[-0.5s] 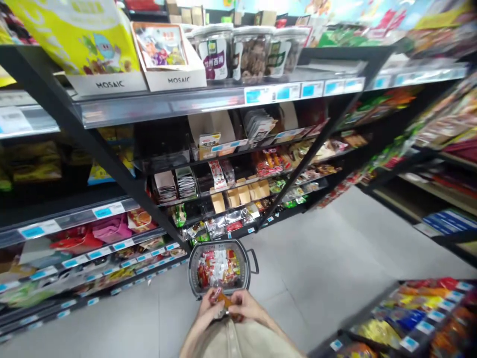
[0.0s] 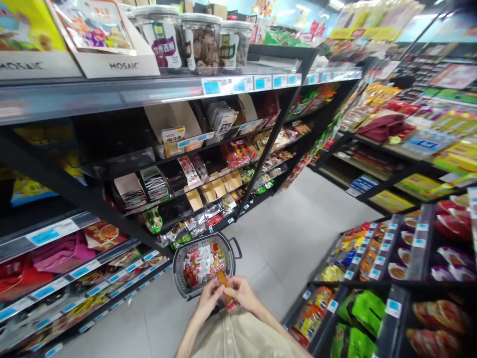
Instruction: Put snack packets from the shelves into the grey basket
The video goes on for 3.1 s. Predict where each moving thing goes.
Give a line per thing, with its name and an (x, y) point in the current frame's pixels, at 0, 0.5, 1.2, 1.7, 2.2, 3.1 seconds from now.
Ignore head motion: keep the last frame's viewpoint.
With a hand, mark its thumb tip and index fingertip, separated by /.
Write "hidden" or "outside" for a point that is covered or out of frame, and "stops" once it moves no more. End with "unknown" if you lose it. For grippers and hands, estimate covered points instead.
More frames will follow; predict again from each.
narrow orange snack packet with red ends: (225, 288) (252, 272) (302, 241) (300, 225) (276, 188) (276, 184)
left hand: (224, 285)/(224, 287) (255, 279)/(248, 272) (311, 246)/(301, 245) (307, 220)/(296, 221) (275, 183)/(278, 182) (281, 178)/(275, 179)
right hand: (222, 290)/(227, 291) (250, 266)/(247, 273) (310, 252)/(309, 258) (307, 235)/(309, 241) (287, 203)/(290, 209) (282, 191)/(282, 198)

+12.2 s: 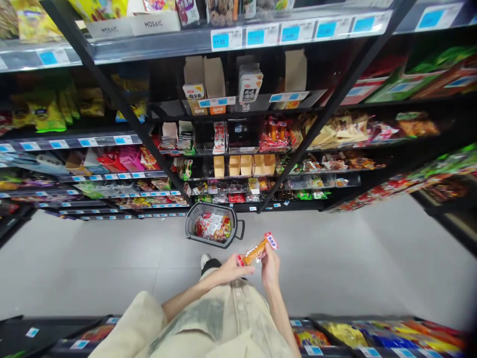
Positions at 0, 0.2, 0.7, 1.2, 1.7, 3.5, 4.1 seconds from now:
narrow orange snack packet with red ends: (257, 251) (262, 250) (265, 255) (269, 253) (267, 249) (262, 202) (279, 125)
left hand: (255, 271)/(253, 274) (257, 266)/(254, 272) (258, 269)/(253, 273) (257, 260)/(257, 261) (254, 255)/(252, 257) (265, 209)/(258, 198) (281, 135)/(282, 130)
right hand: (267, 244)/(264, 255) (276, 245)/(270, 256) (276, 253)/(270, 241) (261, 256)/(266, 246) (270, 247)/(264, 258) (287, 237)/(282, 239) (303, 212)/(298, 216)

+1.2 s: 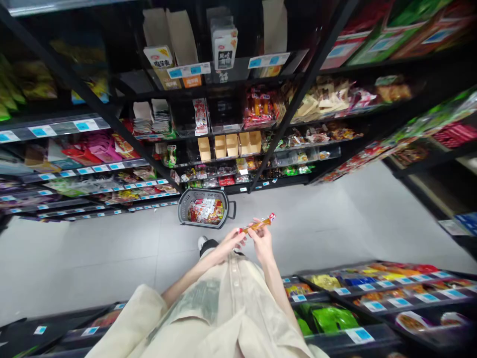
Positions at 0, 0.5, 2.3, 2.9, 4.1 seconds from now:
narrow orange snack packet with red ends: (256, 226) (254, 222) (248, 180) (261, 97) (257, 102)
left hand: (245, 233)/(246, 235) (242, 230)/(241, 231) (251, 186)/(244, 177) (263, 108)/(264, 102) (259, 109)/(257, 106)
right hand: (248, 229)/(253, 220) (257, 220)/(251, 231) (272, 209)/(268, 213) (287, 184)/(283, 189) (329, 171)/(322, 176)

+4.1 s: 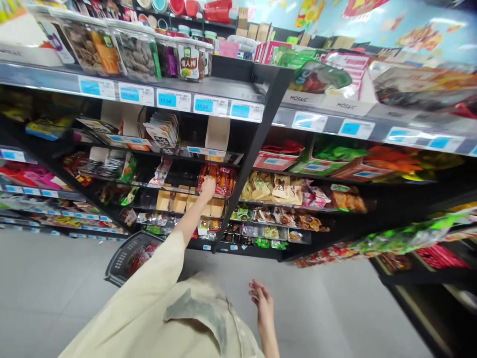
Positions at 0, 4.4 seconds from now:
left hand: (210, 181)/(211, 177) (106, 339)/(115, 332)

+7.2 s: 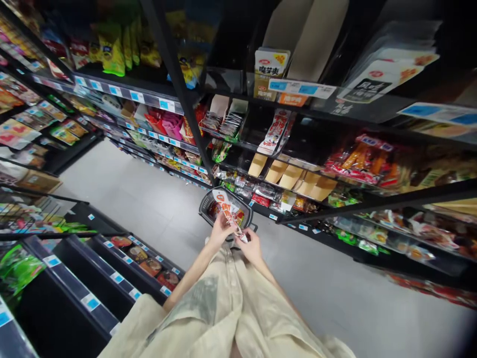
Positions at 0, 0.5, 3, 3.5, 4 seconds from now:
white snack packet with red lettering: (230, 215) (218, 216) (225, 239) hidden hidden
left hand: (237, 226)/(231, 212) (227, 224)/(226, 207) (219, 259)/(218, 261) (211, 246)/(210, 249) (216, 253)/(212, 251)
right hand: (236, 236)/(239, 237) (245, 230)/(239, 227) (229, 236)/(228, 232) (239, 239)/(241, 240) (225, 229)/(229, 226)

